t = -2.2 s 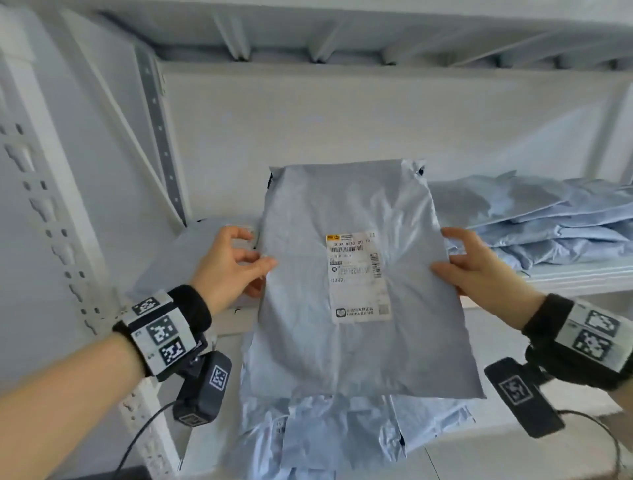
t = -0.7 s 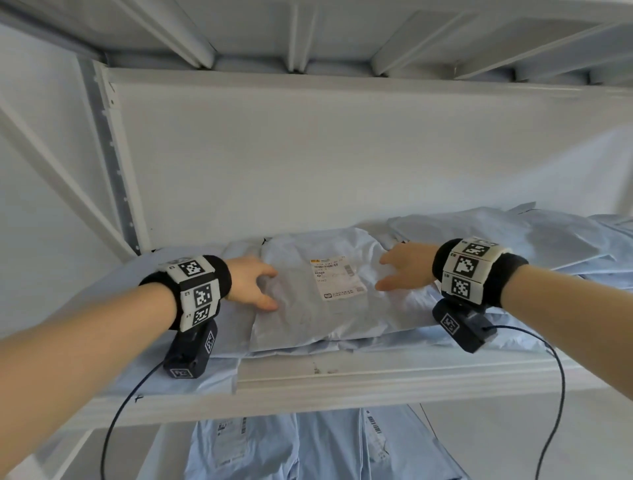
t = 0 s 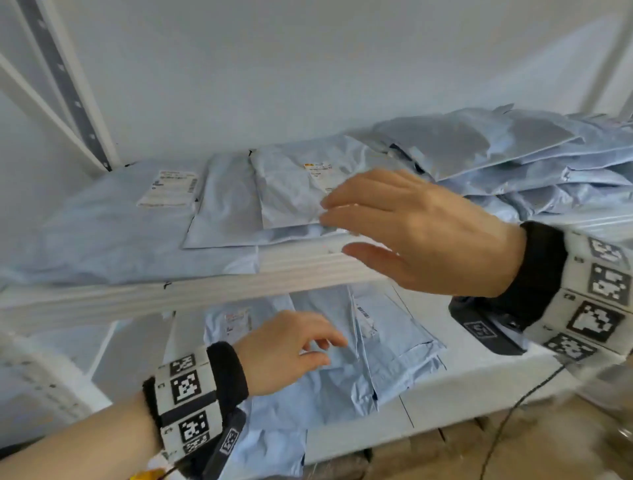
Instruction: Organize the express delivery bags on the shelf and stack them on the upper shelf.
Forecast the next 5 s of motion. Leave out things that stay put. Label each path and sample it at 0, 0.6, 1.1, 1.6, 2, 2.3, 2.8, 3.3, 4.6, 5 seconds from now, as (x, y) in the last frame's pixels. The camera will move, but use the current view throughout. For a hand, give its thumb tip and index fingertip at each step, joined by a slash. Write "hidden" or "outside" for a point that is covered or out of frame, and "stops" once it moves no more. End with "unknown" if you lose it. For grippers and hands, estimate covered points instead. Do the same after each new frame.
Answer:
gray mailer bag with red-marked label: (249, 323) (249, 323) (249, 323) (267, 333) (286, 354) (287, 356) (262, 410) (234, 350) (153, 179) (167, 192)
left hand: (328, 358)/(345, 347) (231, 391)/(223, 373) (219, 362)/(201, 360) (228, 392)/(235, 372) (248, 420)/(251, 394) (253, 385)/(251, 383) (230, 461)/(228, 439) (189, 384)/(192, 372) (63, 164)/(90, 156) (135, 187)/(101, 174)
right hand: (349, 246)/(333, 222) (321, 377)/(311, 369) (300, 340)/(301, 326) (303, 337)/(301, 336) (310, 340)/(308, 339) (321, 350)/(316, 341) (327, 419)/(325, 402) (336, 363)/(334, 330) (191, 166)/(205, 149) (204, 193)/(226, 182)

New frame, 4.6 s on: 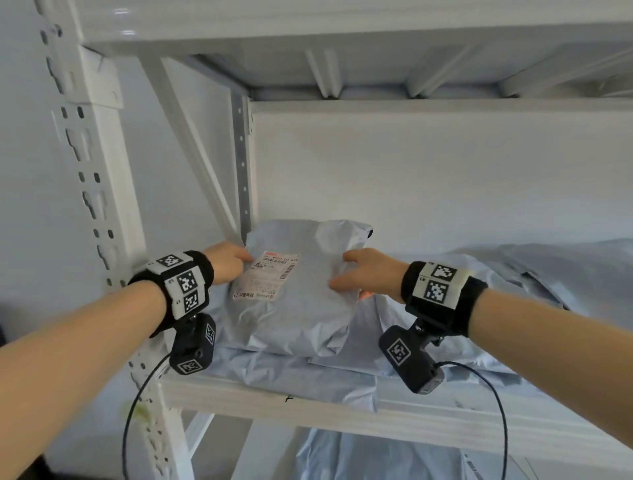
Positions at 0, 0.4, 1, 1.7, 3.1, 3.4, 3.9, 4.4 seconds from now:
gray mailer bag with red-marked label: (295, 287) (301, 298) (297, 307) stops
small plain gray mailer bag: (391, 460) (391, 460) (391, 460) (391, 460) outside outside outside outside
left hand: (236, 267)/(252, 259) (277, 290)/(254, 272) (335, 350)/(347, 329) outside outside outside outside outside
right hand: (328, 282)/(339, 264) (333, 306)/(350, 294) (369, 319)/(351, 273) outside outside outside outside outside

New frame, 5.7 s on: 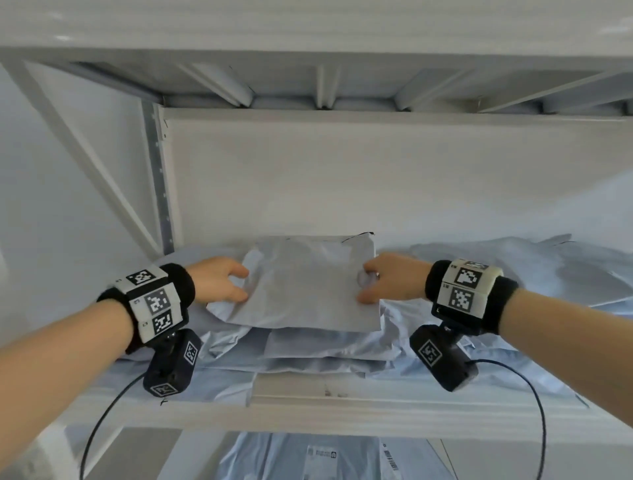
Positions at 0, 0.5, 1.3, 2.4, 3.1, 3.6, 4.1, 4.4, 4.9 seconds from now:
small plain gray mailer bag: (309, 285) (305, 296) (266, 306) stops
large gray mailer bag with yellow-marked label: (321, 458) (321, 458) (321, 458) (321, 458) outside outside outside outside (429, 345)
left hand: (248, 295)/(246, 270) (260, 317)/(251, 284) outside/(347, 467) outside outside outside outside (252, 429)/(234, 332) (318, 277)/(330, 250)
right hand: (355, 297)/(370, 291) (348, 318)/(377, 306) (321, 360)/(315, 324) outside/(388, 476) outside outside outside (529, 453)/(513, 442) (530, 257)/(500, 246)

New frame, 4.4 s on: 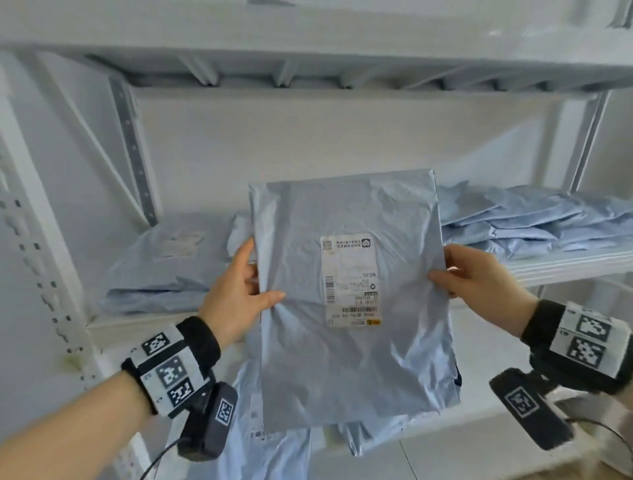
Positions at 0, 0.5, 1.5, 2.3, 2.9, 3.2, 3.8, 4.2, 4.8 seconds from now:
large gray mailer bag with yellow-marked label: (351, 297) (376, 229) (352, 228) stops
gray mailer bag with torn label: (374, 432) (374, 432) (374, 432) (374, 432) (374, 432) (374, 432) (374, 432) (411, 335) (418, 339)
left hand: (285, 291)/(268, 231) (307, 206)/(313, 188) (315, 229)/(306, 206) (361, 207)/(369, 194) (378, 369)/(389, 366) (349, 397)/(350, 387) (351, 390)/(345, 391) (359, 379)/(361, 371) (376, 382)/(383, 374)
right hand: (433, 272)/(425, 267) (433, 178)/(416, 174) (378, 226)/(391, 215) (386, 179)/(380, 169) (401, 310)/(393, 300) (414, 374)/(404, 363) (421, 381)/(424, 367) (425, 377)/(426, 370) (417, 367)/(422, 376)

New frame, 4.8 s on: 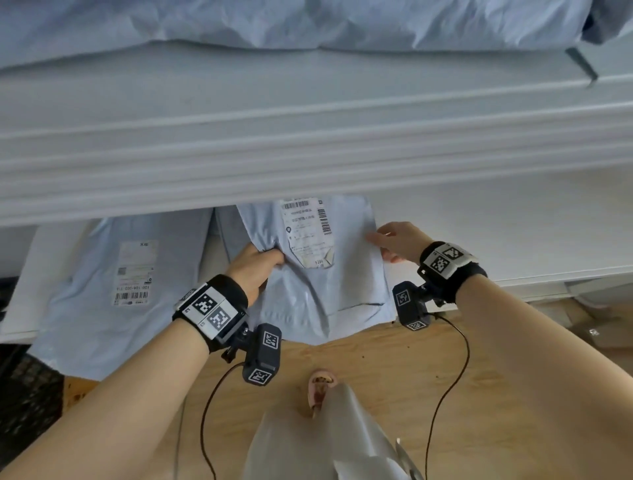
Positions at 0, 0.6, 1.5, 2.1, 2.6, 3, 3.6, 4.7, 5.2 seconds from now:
gray mailer bag with torn label: (321, 257) (319, 260) hidden hidden hidden outside outside stops
left hand: (284, 261)/(295, 253) (280, 312)/(278, 294) unknown
right hand: (366, 234)/(374, 241) (386, 285)/(385, 262) unknown

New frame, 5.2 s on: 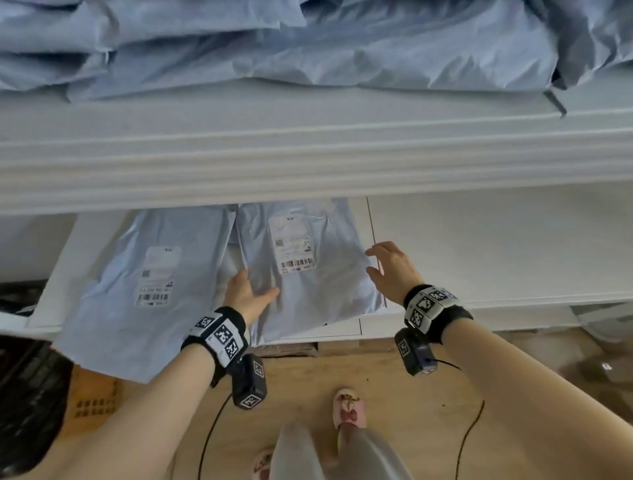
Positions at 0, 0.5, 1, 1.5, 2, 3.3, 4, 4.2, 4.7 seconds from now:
gray mailer bag with yellow stickers: (307, 265) (321, 266) (338, 273) (311, 346) (249, 477) hidden outside outside outside
left hand: (278, 288)/(255, 270) (284, 280)/(288, 270) (309, 288)/(303, 279) (261, 376)/(260, 354) (183, 436)/(176, 433) unknown
right hand: (369, 268)/(367, 253) (366, 258)/(372, 243) (386, 278)/(384, 273) (381, 366)/(381, 349) (436, 457)/(429, 424) unknown

